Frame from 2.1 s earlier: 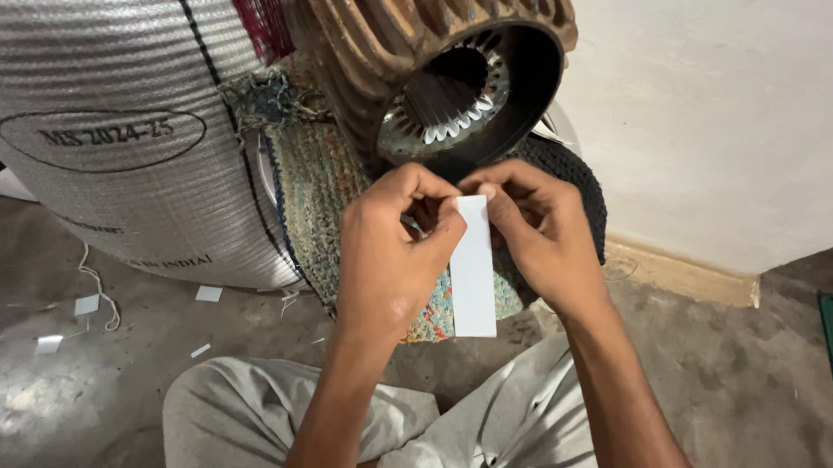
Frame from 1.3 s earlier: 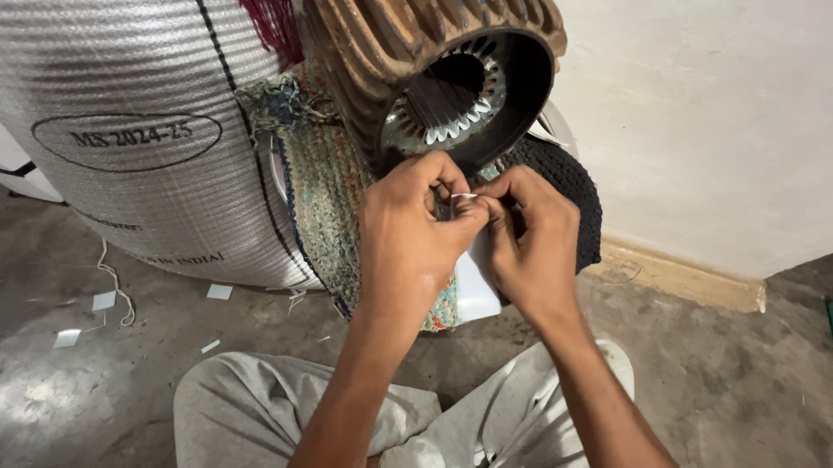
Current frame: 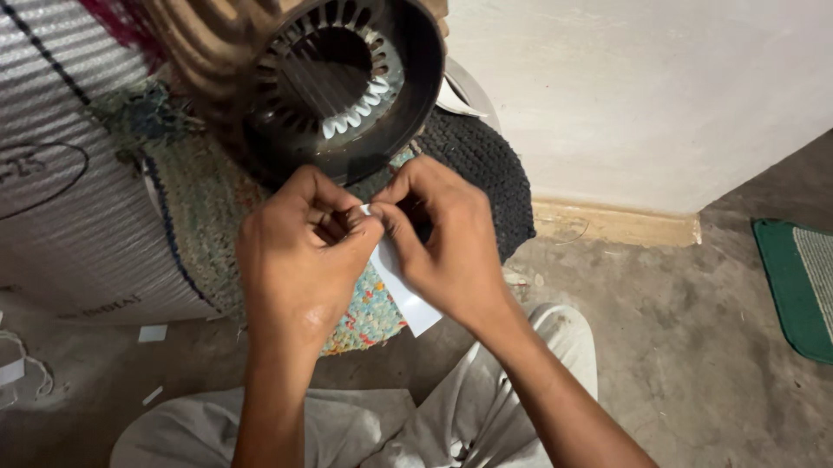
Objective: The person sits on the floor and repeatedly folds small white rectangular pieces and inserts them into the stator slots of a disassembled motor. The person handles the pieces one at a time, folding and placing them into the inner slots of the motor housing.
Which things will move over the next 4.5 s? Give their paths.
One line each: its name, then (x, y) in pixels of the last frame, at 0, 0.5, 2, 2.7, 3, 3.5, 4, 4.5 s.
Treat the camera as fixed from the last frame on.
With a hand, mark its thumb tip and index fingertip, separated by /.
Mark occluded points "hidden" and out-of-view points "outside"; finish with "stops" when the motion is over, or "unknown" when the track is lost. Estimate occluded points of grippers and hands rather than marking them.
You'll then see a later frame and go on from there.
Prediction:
white rectangular insulation strip: (393, 273) (377, 271) (382, 271) (374, 274) (362, 285) (355, 283) (363, 273) (360, 300)
left hand: (370, 212)/(346, 213) (357, 206)/(340, 207) (349, 204)/(342, 198) (339, 209)/(333, 200) (323, 211)/(317, 203) (327, 209)/(311, 199) (312, 220)/(313, 199) (319, 235)/(290, 237)
right hand: (380, 208)/(397, 203) (390, 201)/(403, 202) (373, 194)/(397, 200) (359, 196)/(367, 196) (352, 198)/(363, 200) (352, 205)/(356, 200) (358, 194)/(368, 191) (341, 223)/(347, 214)

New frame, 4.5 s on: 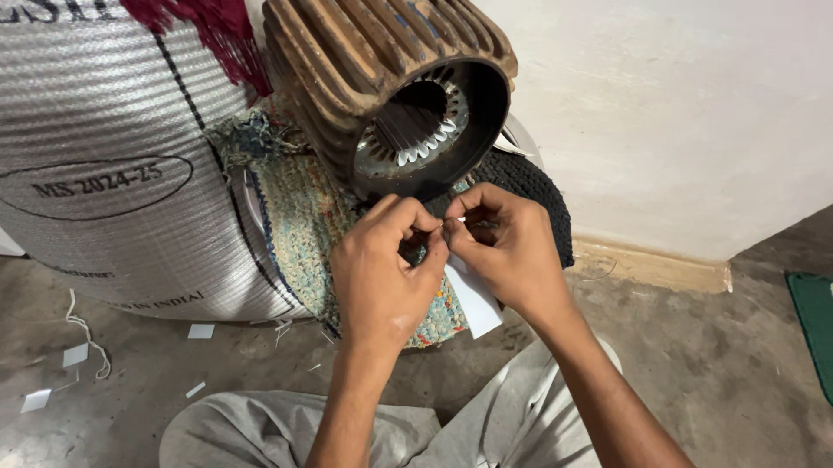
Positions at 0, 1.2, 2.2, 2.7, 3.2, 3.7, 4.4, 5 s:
white rectangular insulation strip: (466, 282) (465, 293) (479, 279) (477, 264) (464, 288) (464, 285) (467, 299) (463, 315)
left hand: (445, 231)/(427, 230) (456, 232)/(443, 224) (472, 227)/(450, 230) (436, 224)/(433, 212) (439, 239)/(421, 238) (435, 239)/(416, 239) (433, 257)/(412, 263) (441, 261)/(427, 258)
right hand: (450, 226)/(454, 220) (461, 235)/(469, 234) (478, 228)/(478, 220) (479, 217)/(482, 215) (461, 229)/(458, 227) (451, 233)/(450, 222) (461, 231)/(464, 223) (445, 253)/(448, 249)

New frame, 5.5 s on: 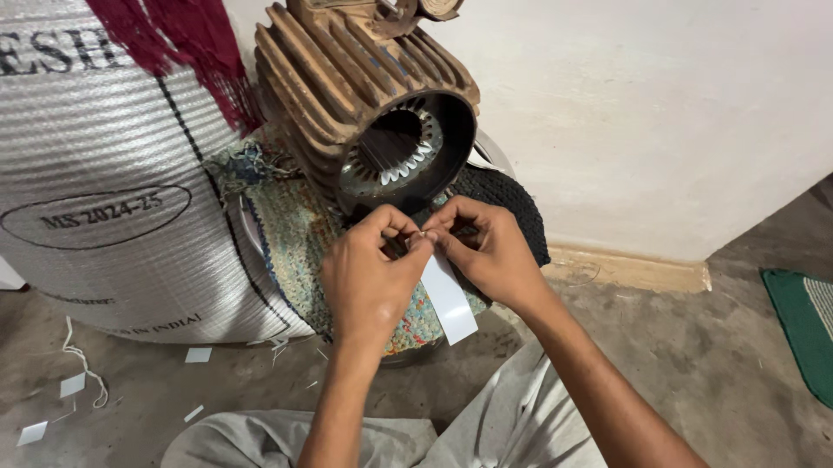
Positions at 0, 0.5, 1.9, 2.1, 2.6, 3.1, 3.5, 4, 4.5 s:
white rectangular insulation strip: (444, 289) (459, 274) (460, 232) (463, 230) (465, 232) (465, 234) (491, 240) (495, 237) (483, 253)
left hand: (429, 236)/(412, 237) (422, 231)/(412, 226) (427, 260)/(427, 239) (425, 257)/(419, 237) (419, 269)/(415, 250) (439, 232)/(448, 185) (459, 195)/(466, 184) (477, 200)/(479, 187) (462, 210)/(459, 204)
right hand: (430, 235)/(431, 235) (453, 221)/(452, 219) (495, 203)/(494, 182) (499, 201)/(498, 187) (509, 193)/(505, 188) (481, 196)/(475, 195) (463, 183)/(449, 193) (471, 211)/(481, 207) (466, 203)/(469, 200)

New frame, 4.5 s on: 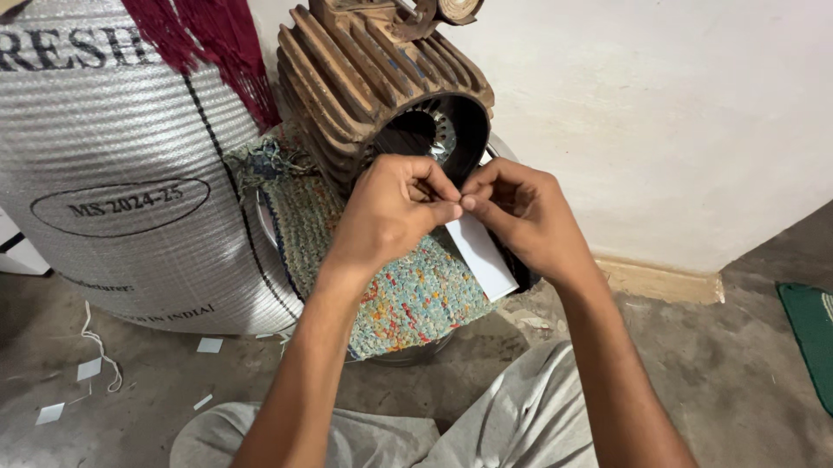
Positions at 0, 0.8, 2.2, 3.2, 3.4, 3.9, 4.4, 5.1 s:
white rectangular insulation strip: (479, 251) (464, 259) (451, 253) (446, 251) (444, 249) (441, 253) (437, 259) (430, 265)
left hand: (460, 208)/(457, 202) (450, 239)/(447, 225) (446, 203)/(438, 208) (436, 198)/(435, 194) (438, 202)/(437, 195) (437, 203)/(435, 198) (440, 205)/(439, 201) (441, 212)/(440, 200)
right hand: (464, 202)/(468, 199) (471, 236)/(466, 217) (456, 203)/(463, 204) (451, 204)/(449, 198) (454, 205)/(452, 199) (454, 204)/(454, 197) (454, 206)/(456, 205) (453, 213)/(461, 211)

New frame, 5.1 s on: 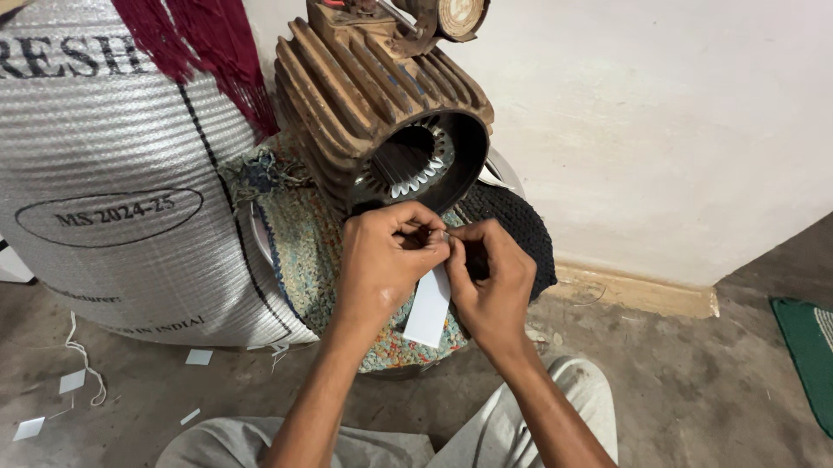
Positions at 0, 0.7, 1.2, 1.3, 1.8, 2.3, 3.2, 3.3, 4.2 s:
white rectangular insulation strip: (431, 294) (421, 295) (410, 284) (409, 287) (415, 263) (411, 282) (440, 282) (443, 286) (441, 278)
left hand: (443, 239)/(442, 226) (448, 232)/(442, 229) (431, 231)/(427, 221) (430, 233)/(427, 224) (419, 205)/(421, 204) (422, 222)/(421, 213) (437, 231)/(428, 218) (438, 241)/(430, 225) (430, 226)/(432, 213)
right hand: (455, 239)/(463, 237) (469, 234)/(466, 230) (450, 231)/(452, 231) (448, 237)/(455, 231) (464, 219)/(459, 212) (442, 222)/(444, 225) (448, 237)/(451, 226) (448, 241)/(448, 228) (457, 228)/(460, 225)

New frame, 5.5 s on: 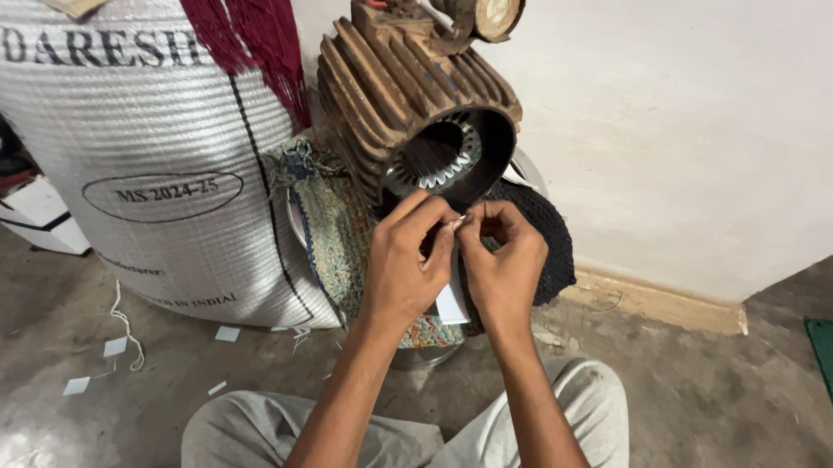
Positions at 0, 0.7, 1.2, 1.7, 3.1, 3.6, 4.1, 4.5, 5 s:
white rectangular insulation strip: (452, 276) (445, 285) (449, 300) (455, 294) (470, 274) (472, 269) (466, 289) (463, 282) (503, 286)
left hand: (449, 229)/(449, 221) (464, 234)/(464, 220) (461, 251)/(453, 241) (455, 241)/(455, 219) (446, 252)/(444, 247) (445, 238)/(440, 232) (443, 248)/(436, 246) (443, 233)/(438, 236) (490, 233)/(472, 226)
right hand: (470, 217)/(474, 218) (472, 233)/(473, 235) (476, 254)/(481, 243) (475, 238)/(480, 234) (470, 227)/(471, 216) (461, 224)/(465, 210) (453, 229)/(458, 225) (456, 231)/(454, 225) (493, 232)/(501, 225)

